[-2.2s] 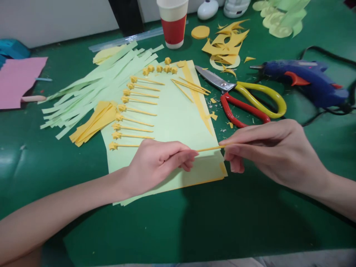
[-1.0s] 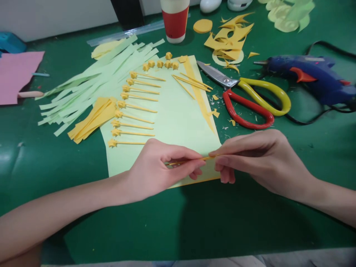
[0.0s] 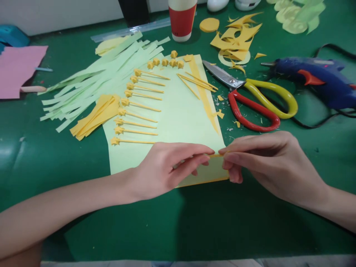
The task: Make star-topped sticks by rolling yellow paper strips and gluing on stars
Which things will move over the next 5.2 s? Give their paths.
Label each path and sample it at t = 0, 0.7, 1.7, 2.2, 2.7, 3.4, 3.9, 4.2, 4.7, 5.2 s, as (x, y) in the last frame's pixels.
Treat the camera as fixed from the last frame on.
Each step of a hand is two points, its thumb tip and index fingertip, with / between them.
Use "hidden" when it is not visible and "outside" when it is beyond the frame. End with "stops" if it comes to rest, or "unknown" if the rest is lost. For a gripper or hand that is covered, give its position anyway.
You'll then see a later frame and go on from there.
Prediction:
rolled yellow paper stick: (214, 155) (214, 160) (218, 142) (220, 140) (230, 142) (207, 161) (207, 162) (206, 161) (209, 159) (207, 154)
blue hot glue gun: (321, 79) (321, 79) (321, 79) (321, 79) (321, 79) (321, 79) (321, 79) (321, 79) (321, 79) (324, 71)
left hand: (206, 160)/(214, 161) (209, 164)/(218, 172) (199, 143)/(201, 146) (201, 137)/(200, 148) (189, 121)/(195, 140) (210, 167)/(207, 171) (207, 168)/(209, 167) (209, 170)/(212, 166) (206, 164)/(211, 165) (206, 160)/(210, 164)
right hand: (224, 162)/(224, 164) (225, 164)/(220, 169) (245, 143)/(245, 151) (248, 137)/(252, 149) (258, 133)/(257, 138) (212, 159)/(212, 167) (213, 159)/(213, 165) (214, 159)/(212, 164) (209, 160)/(212, 164) (302, 85)/(340, 93)

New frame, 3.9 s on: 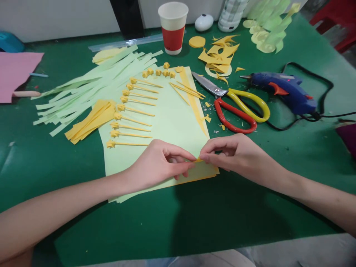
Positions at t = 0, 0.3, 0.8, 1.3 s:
rolled yellow paper stick: (196, 161) (195, 160) (197, 158) (196, 153)
left hand: (196, 166)/(198, 165) (198, 168)/(200, 164) (195, 163)/(200, 163) (195, 159)/(198, 163)
right hand: (201, 158)/(201, 164) (201, 158)/(201, 162) (197, 159)/(200, 162) (272, 96)/(300, 103)

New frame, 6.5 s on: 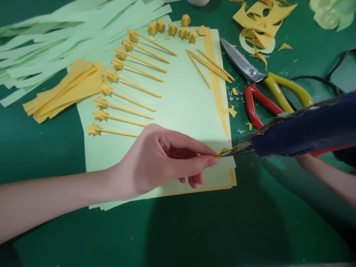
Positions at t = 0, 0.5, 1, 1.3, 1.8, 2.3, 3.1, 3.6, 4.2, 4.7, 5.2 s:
rolled yellow paper stick: (219, 156) (219, 155) (222, 153) (221, 153) (226, 189) (222, 195) (222, 203) (220, 206) (216, 203) (220, 202) (222, 202)
left hand: (212, 165)/(222, 164) (212, 164)/(225, 161) (214, 163)/(223, 167) (215, 161)/(220, 168) (218, 201)/(220, 194) (216, 199)/(218, 198) (219, 209)/(212, 211) (214, 206)/(205, 210) (220, 198)/(209, 210) (216, 200)/(213, 211) (223, 199)/(214, 212)

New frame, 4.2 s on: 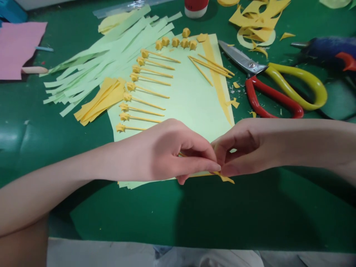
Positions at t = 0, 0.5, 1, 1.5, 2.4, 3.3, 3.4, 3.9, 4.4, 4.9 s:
rolled yellow paper stick: (217, 174) (219, 171) (221, 171) (220, 170) (217, 122) (215, 107) (216, 105) (219, 111) (223, 112) (226, 104)
left hand: (219, 168)/(212, 180) (215, 169)/(214, 179) (220, 167)/(214, 179) (219, 165)/(211, 176) (214, 120)/(212, 139) (207, 108)/(212, 123) (207, 107)/(214, 122) (211, 112)/(230, 115) (215, 112)/(244, 113) (218, 105)/(241, 103)
right hand: (223, 182)/(226, 179) (226, 182)/(228, 179) (222, 173)/(234, 179) (223, 173)/(229, 183) (233, 137)/(220, 134) unknown

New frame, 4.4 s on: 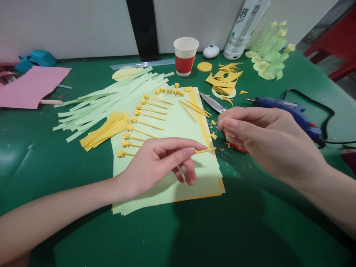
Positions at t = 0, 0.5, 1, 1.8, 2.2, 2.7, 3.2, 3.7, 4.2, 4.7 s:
rolled yellow paper stick: (199, 151) (198, 149) (188, 158) (205, 175) (205, 175) (205, 175) stops
left hand: (194, 150)/(210, 153) (195, 147)/(208, 147) (199, 160)/(203, 163) (203, 177)/(211, 181) (204, 179)/(212, 182) (205, 178)/(212, 182) (205, 177)/(213, 180) (204, 177)/(211, 180) stops
right hand: (220, 124)/(218, 128) (227, 134)/(221, 141) (215, 155)/(211, 163) (228, 107)/(231, 111) (228, 101)/(224, 107) (227, 104)/(226, 111) (228, 104)/(230, 111) (225, 110)/(225, 109) (224, 105)/(220, 113) (223, 110)/(219, 115)

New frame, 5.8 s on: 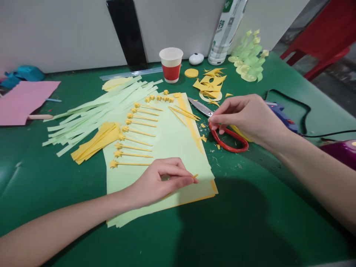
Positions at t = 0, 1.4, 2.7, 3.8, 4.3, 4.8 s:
left hand: (195, 180)/(201, 184) (192, 178)/(195, 180) (197, 180)/(209, 186) (180, 145)/(181, 159) (207, 133)/(204, 137) (206, 121)/(200, 127)
right hand: (205, 121)/(213, 121) (201, 173)/(198, 180) (194, 178)/(196, 179) (235, 122)/(230, 135) (240, 120)/(238, 131) (235, 128)/(231, 136)

